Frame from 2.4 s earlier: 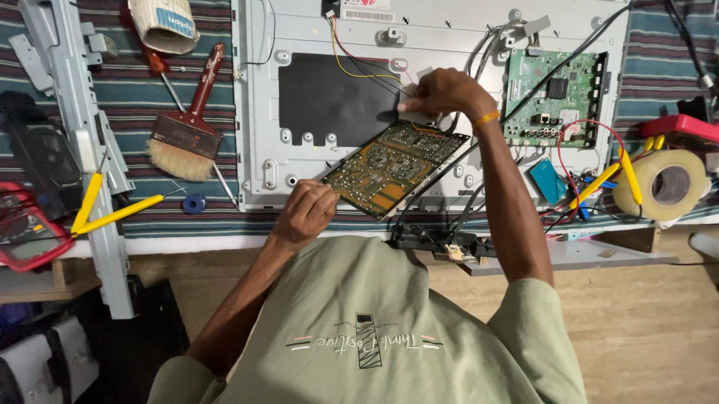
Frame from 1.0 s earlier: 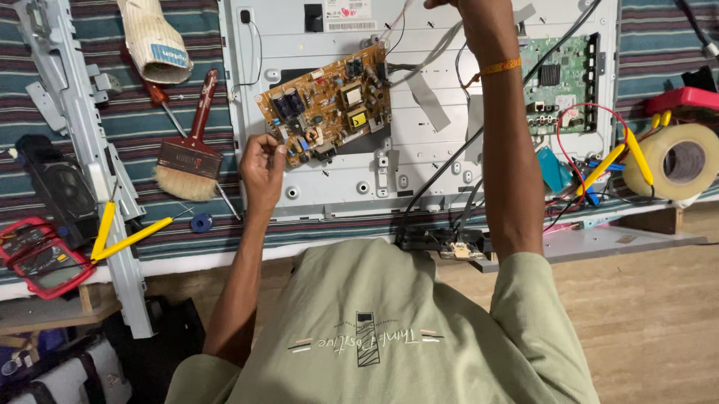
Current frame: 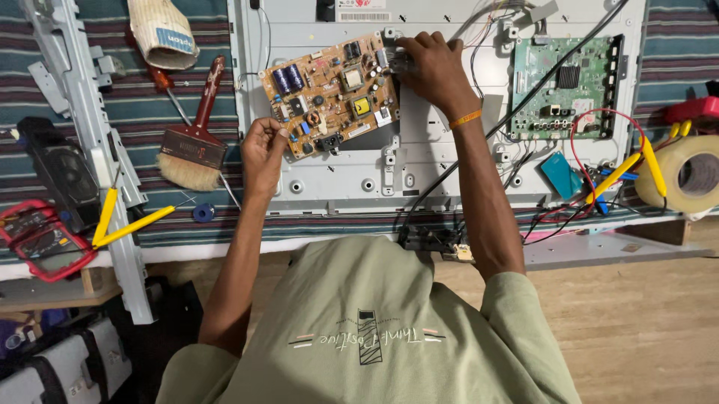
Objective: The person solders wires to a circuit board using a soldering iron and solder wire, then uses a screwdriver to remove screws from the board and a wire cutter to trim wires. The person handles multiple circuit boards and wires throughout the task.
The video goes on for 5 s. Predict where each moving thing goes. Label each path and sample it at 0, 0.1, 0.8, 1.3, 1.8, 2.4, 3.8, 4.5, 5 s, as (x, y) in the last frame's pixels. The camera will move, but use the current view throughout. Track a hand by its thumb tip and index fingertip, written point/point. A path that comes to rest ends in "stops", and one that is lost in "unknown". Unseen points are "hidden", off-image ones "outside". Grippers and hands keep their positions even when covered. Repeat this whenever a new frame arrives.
long red-handled screwdriver: (183, 113) (183, 113) (183, 113) (183, 113) (183, 113) (183, 113) (183, 113) (172, 96) (245, 185)
wide paint brush: (194, 141) (194, 141) (194, 141) (194, 141) (194, 141) (194, 141) (191, 140) (178, 132) (168, 156)
multicolored wire harness: (477, 22) (474, 24) (471, 40) (465, 45) (456, 46) (443, 59) stops
left hand: (286, 131)/(282, 127) (287, 130)/(282, 126) (283, 116)/(282, 114) (281, 117)/(281, 110) (281, 119)/(282, 109) (286, 121)/(280, 104) (166, 158)/(167, 163) (162, 157)/(166, 158) (119, 164)/(127, 158)
right hand: (401, 73)/(399, 44) (401, 70)/(403, 53) (409, 93)/(415, 85) (409, 90)/(410, 83) (407, 90)/(411, 77) (421, 95)/(415, 73) (223, 173)/(216, 149) (219, 173)/(192, 115) (277, 206)/(258, 195)

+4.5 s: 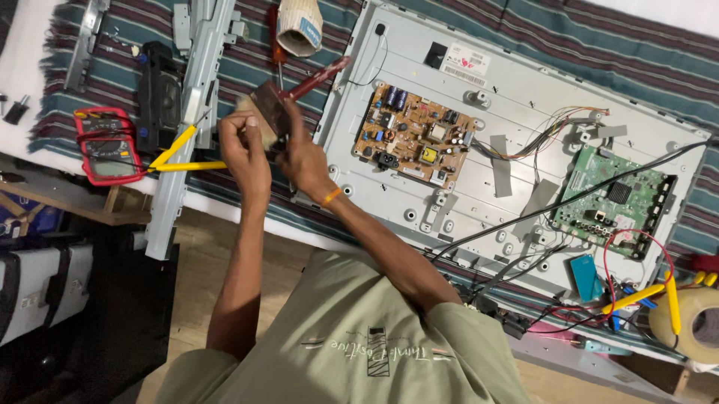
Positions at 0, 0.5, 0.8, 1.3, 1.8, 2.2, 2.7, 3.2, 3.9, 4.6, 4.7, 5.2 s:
long red-handled screwdriver: (280, 76) (309, 173) (364, 158) (563, 140) (575, 232) (565, 237) (553, 238) (553, 241) (536, 192) (500, 164) (491, 163) (479, 115)
wide paint brush: (273, 107) (266, 121) (280, 120) (271, 124) stops
left hand: (252, 121)/(253, 123) (227, 111)/(233, 108) (255, 112)/(260, 113) (356, 135)/(361, 134) (383, 194)/(381, 182) (391, 205)/(389, 201) (391, 179)/(398, 188) (392, 181)/(401, 184) (361, 161)/(367, 176) (349, 159)/(357, 175) (349, 158)/(357, 173) (346, 153)/(355, 168)
right hand: (283, 155)/(292, 97) (329, 202)/(314, 187) (373, 204)/(361, 185) (509, 148)/(521, 139) (542, 216)/(553, 215) (529, 222)/(542, 219) (503, 219)/(517, 217) (499, 220)/(512, 219) (448, 173)/(461, 174) (429, 162)/(431, 153) (423, 165)/(418, 155) (416, 144)/(418, 138)

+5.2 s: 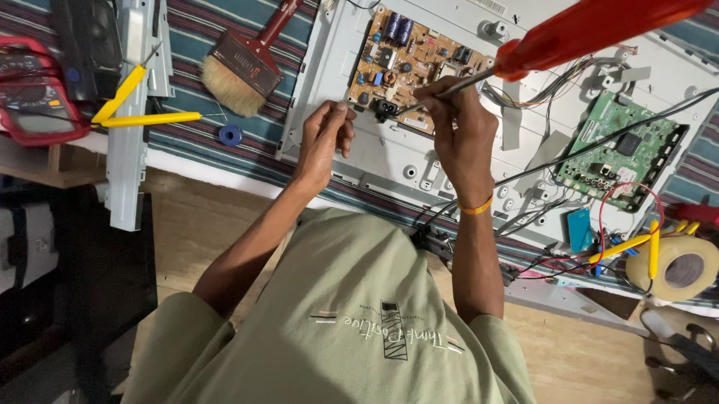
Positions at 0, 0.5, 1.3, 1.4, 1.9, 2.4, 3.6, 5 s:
long red-handled screwdriver: (511, 64) (507, 86) (485, 79) (498, 91) (507, 91) (477, 101) (598, 179) (615, 84)
left hand: (341, 104)/(351, 120) (339, 102)/(348, 119) (343, 103)/(352, 121) (341, 100)/(350, 116) outside outside (398, 92)/(413, 93) (422, 387)/(514, 381)
right hand: (430, 97)/(433, 90) (429, 104)/(429, 86) (414, 104)/(423, 91) (419, 109)/(421, 89) (421, 104)/(428, 90) (413, 109)/(419, 103) (560, 152)/(598, 146) (568, 62)/(592, 62)

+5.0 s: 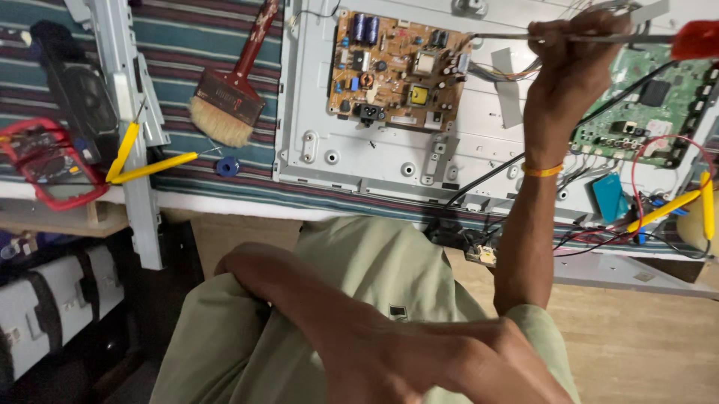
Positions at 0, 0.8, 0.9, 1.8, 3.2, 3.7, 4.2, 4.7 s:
long red-handled screwdriver: (612, 39) (511, 19) (513, 16) (501, 23) (551, 51) (583, 74) (308, 33) (171, 38)
left hand: outside (364, 364)/(313, 262) (377, 320)/(336, 245) outside outside (436, 186)/(435, 164) (310, 119)/(315, 115) (202, 117)/(203, 117)
right hand: (553, 25)/(580, 20) outside/(548, 0) outside outside (610, 29)/(645, 7) (525, 112)/(537, 94) (401, 105)/(402, 84) (395, 141)/(395, 123)

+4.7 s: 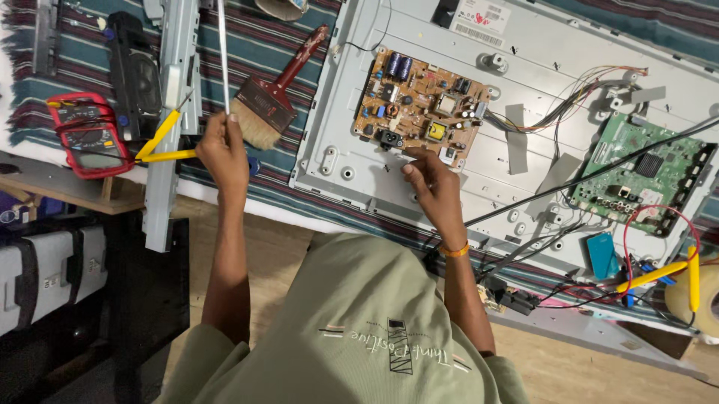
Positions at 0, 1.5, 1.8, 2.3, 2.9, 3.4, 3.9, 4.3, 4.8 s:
long red-handled screwdriver: (222, 45) (251, 68) (247, 78) stops
small blue circuit board: (602, 255) (602, 255) (593, 256) (618, 247) (452, 185) (447, 186) (448, 194) (515, 164) (501, 161)
left hand: (233, 117)/(234, 117) (285, 108)/(290, 113) (313, 111)/(315, 116) (377, 149)/(379, 148) (420, 196)/(423, 191) (412, 184)/(419, 191) (421, 201)/(425, 204) stops
right hand: (406, 168)/(408, 152) (522, 293)/(536, 293) (564, 257)/(597, 240) (618, 258)/(623, 254) (487, 186)/(480, 175) (481, 184)/(475, 174) (463, 196)/(475, 178) (537, 161)/(545, 150) (554, 186)/(559, 170)

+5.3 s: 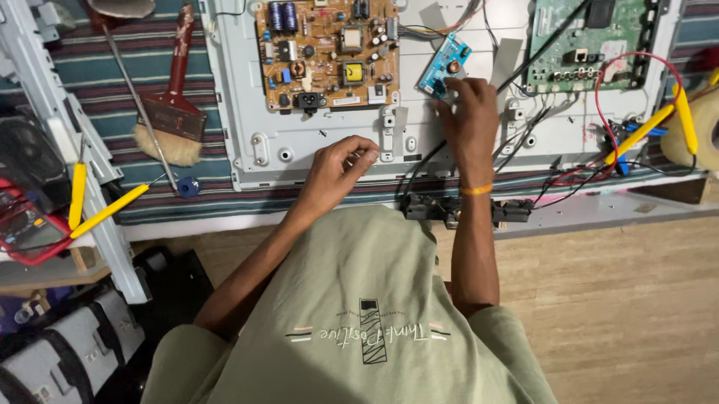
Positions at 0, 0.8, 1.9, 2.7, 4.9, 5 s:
small blue circuit board: (444, 65) (444, 96) stops
blue solder wire spool: (188, 186) (188, 186) (118, 183) (301, 206) (397, 159) (397, 156)
left hand: (374, 154)/(375, 150) (368, 156)/(370, 153) (166, 154)/(154, 158) (305, 219)/(305, 195) (413, 152)/(403, 152) (411, 150)/(401, 148)
right hand: (441, 100)/(449, 82) (467, 122)/(464, 108) (472, 118)/(463, 103) (336, 229)/(330, 197) unknown

